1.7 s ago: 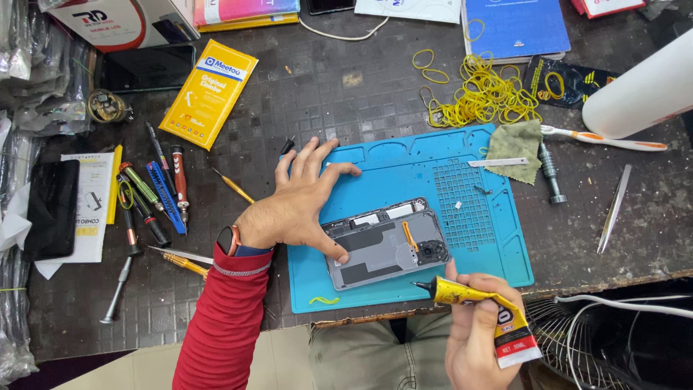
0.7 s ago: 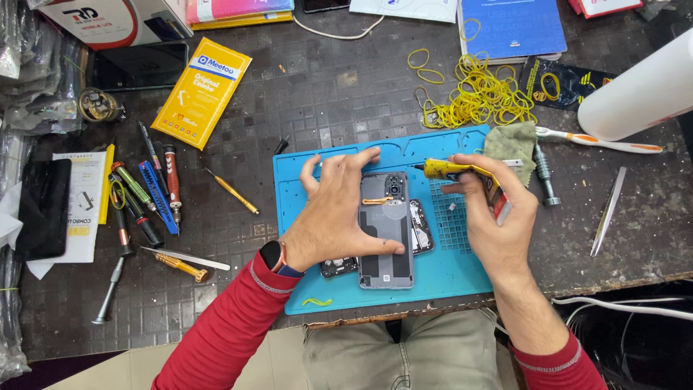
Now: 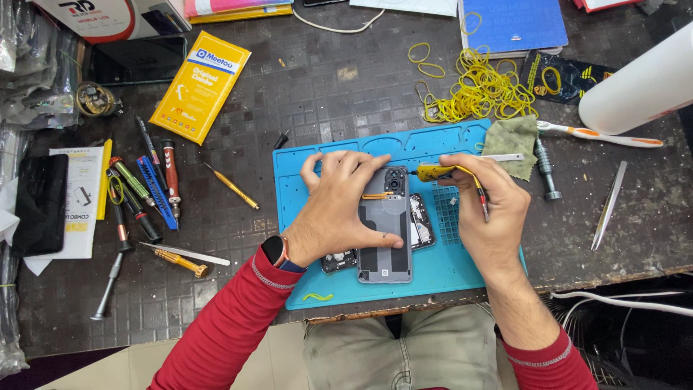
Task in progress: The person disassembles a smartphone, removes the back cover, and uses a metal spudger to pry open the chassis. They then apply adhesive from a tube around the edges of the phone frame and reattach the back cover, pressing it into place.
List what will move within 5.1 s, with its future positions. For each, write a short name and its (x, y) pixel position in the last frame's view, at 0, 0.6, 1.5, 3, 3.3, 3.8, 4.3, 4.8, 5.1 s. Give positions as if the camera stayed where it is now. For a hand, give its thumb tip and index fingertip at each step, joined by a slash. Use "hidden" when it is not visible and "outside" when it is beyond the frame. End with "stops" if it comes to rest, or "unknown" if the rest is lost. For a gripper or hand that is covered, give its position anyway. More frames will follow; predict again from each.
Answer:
light blue phone back cover: (384, 224) (384, 226) (384, 226) (382, 227) (382, 227) (380, 216) (374, 213) stops
yellow adhesive tube: (457, 175) (456, 179) (454, 197) (446, 258) (446, 266) (496, 252) (442, 275) (421, 276) (423, 277)
left hand: (402, 252)/(385, 159) (400, 253)/(386, 164) (400, 253)/(388, 165) (400, 255)/(386, 166) (400, 254)/(386, 165) (395, 226)/(357, 148) (387, 218)/(345, 153) stops
right hand: (455, 168)/(446, 156) (454, 173)/(443, 162) (455, 194)/(443, 178) (455, 259)/(436, 235) (452, 267)/(433, 247) (493, 239)/(488, 228) (440, 267)/(432, 255) (422, 270)/(412, 254) (422, 270)/(413, 257)

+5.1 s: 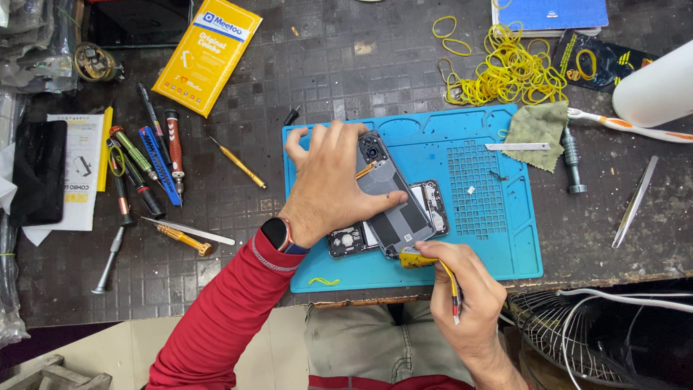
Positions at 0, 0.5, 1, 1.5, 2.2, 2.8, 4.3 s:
light blue phone back cover: (388, 195) (388, 196) (388, 196) (388, 197) (389, 197) (388, 195) (394, 218)
yellow adhesive tube: (439, 265) (444, 263) (454, 258) (466, 253) (485, 244) (532, 240) (467, 183)
left hand: (403, 203)/(362, 130) (403, 204)/(363, 130) (403, 204)/(364, 130) (404, 204)/(365, 130) (403, 204)/(366, 129) (403, 205)/(369, 122) (410, 240)/(408, 156)
right hand: (437, 258)/(429, 244) (443, 254)/(434, 240) (455, 249)/(446, 233) (469, 243)/(460, 229) (485, 233)/(476, 221) (533, 231)/(536, 217) (463, 176)/(456, 158)

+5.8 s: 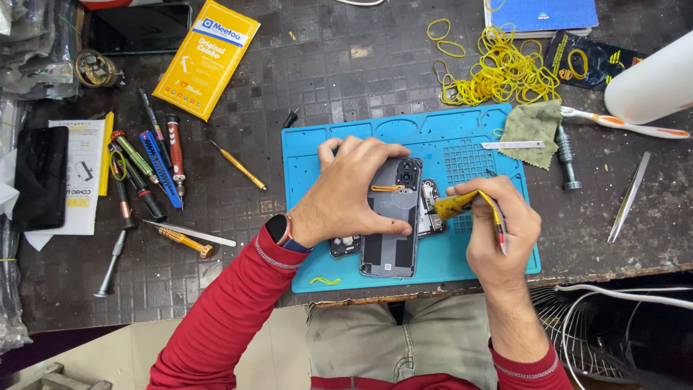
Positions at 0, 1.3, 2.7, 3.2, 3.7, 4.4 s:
light blue phone back cover: (391, 218) (388, 160) (402, 193) stops
yellow adhesive tube: (476, 202) (553, 196) (431, 239) (408, 245) (427, 237) (474, 224)
left hand: (409, 232)/(405, 155) (362, 156)/(351, 135) (387, 191)/(380, 177) stops
right hand: (477, 191)/(463, 188) (554, 182)/(543, 170) (423, 232)/(416, 217) (402, 239)/(391, 218) (419, 234)/(412, 216) (465, 214)/(458, 203)

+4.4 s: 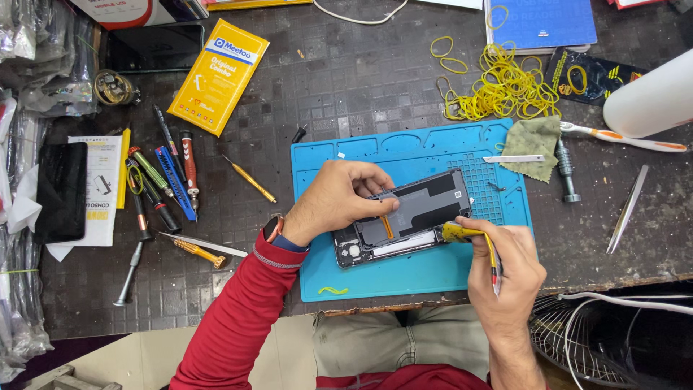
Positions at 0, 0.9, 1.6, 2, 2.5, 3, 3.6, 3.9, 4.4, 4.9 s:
yellow adhesive tube: (481, 241) (517, 225) (507, 196) (504, 185) (422, 224) (398, 218) (392, 218) (394, 228) (397, 241) (408, 255)
left hand: (395, 207)/(387, 191) (395, 206)/(389, 190) (394, 206)/(390, 190) (395, 207)/(389, 191) (365, 151)/(390, 183) (366, 157)/(391, 184) (367, 158)/(390, 186) (366, 158)/(392, 187) (370, 159)/(392, 187) (379, 171)/(390, 187)
right hand: (472, 230)/(465, 220) (511, 217)/(506, 204) (501, 186)/(496, 179) (500, 176)/(494, 165) (411, 222)/(408, 200) (387, 209)/(383, 189) (384, 211)/(377, 190) (389, 223)/(378, 200) (387, 234)/(379, 215) (397, 244)/(389, 229)

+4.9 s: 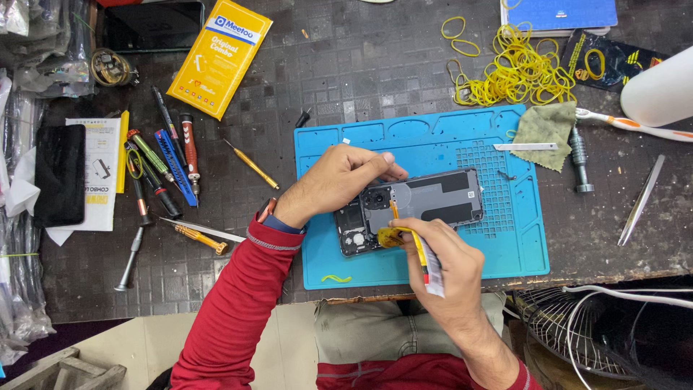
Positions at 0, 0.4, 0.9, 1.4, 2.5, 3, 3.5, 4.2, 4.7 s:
light blue phone back cover: (421, 203) (423, 204) (427, 197) (419, 193) (408, 217) (396, 226) stops
opened smartphone body: (368, 235) (368, 235) (368, 235) (368, 235) (368, 235) (368, 235) (368, 235) (368, 235) (409, 224)
yellow adhesive tube: (418, 247) (566, 172) (503, 145) stops
left hand: (390, 159)/(401, 175) (395, 181)/(403, 177) (392, 173)/(401, 168) (386, 163)/(394, 151) (352, 251)/(363, 186) (355, 266)/(344, 202) (362, 265)/(341, 204) (364, 266)/(345, 204) (364, 269)/(339, 199)
right hand: (407, 236)/(400, 220) (569, 162)/(581, 154) (534, 176)/(516, 161) (509, 166)/(443, 195) (462, 235)/(445, 176) (454, 250)/(426, 191) (428, 248)/(403, 186) (428, 250)/(404, 186) (428, 249)/(400, 196)

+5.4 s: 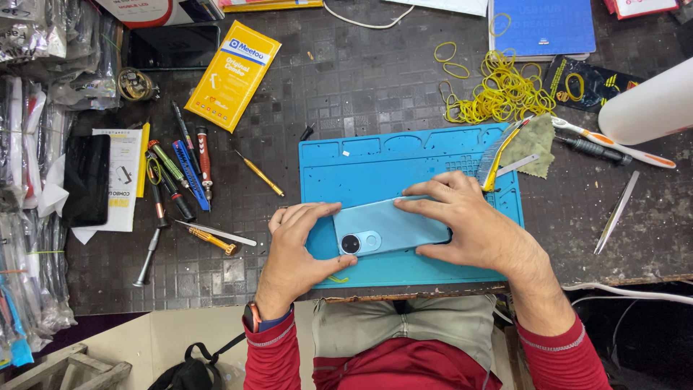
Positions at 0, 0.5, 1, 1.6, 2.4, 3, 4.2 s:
light blue phone back cover: (391, 226) (390, 226) (392, 226) (391, 235) (407, 250) (408, 245) (368, 237)
opened smartphone body: (391, 229) (390, 229) (393, 230) (395, 229) (412, 243) (418, 240) (381, 242)
left hand: (354, 265)/(337, 209) (355, 264)/(342, 210) (360, 259)/(349, 210) (362, 227)/(359, 219) (394, 256)/(389, 244) (393, 243)/(388, 231) (384, 254)/(381, 200)
right hand: (424, 255)/(395, 205) (417, 250)/(398, 202) (416, 249)/(399, 201) (416, 254)/(409, 224) (419, 255)/(427, 244) (429, 248)/(425, 232) (401, 290)/(419, 244)

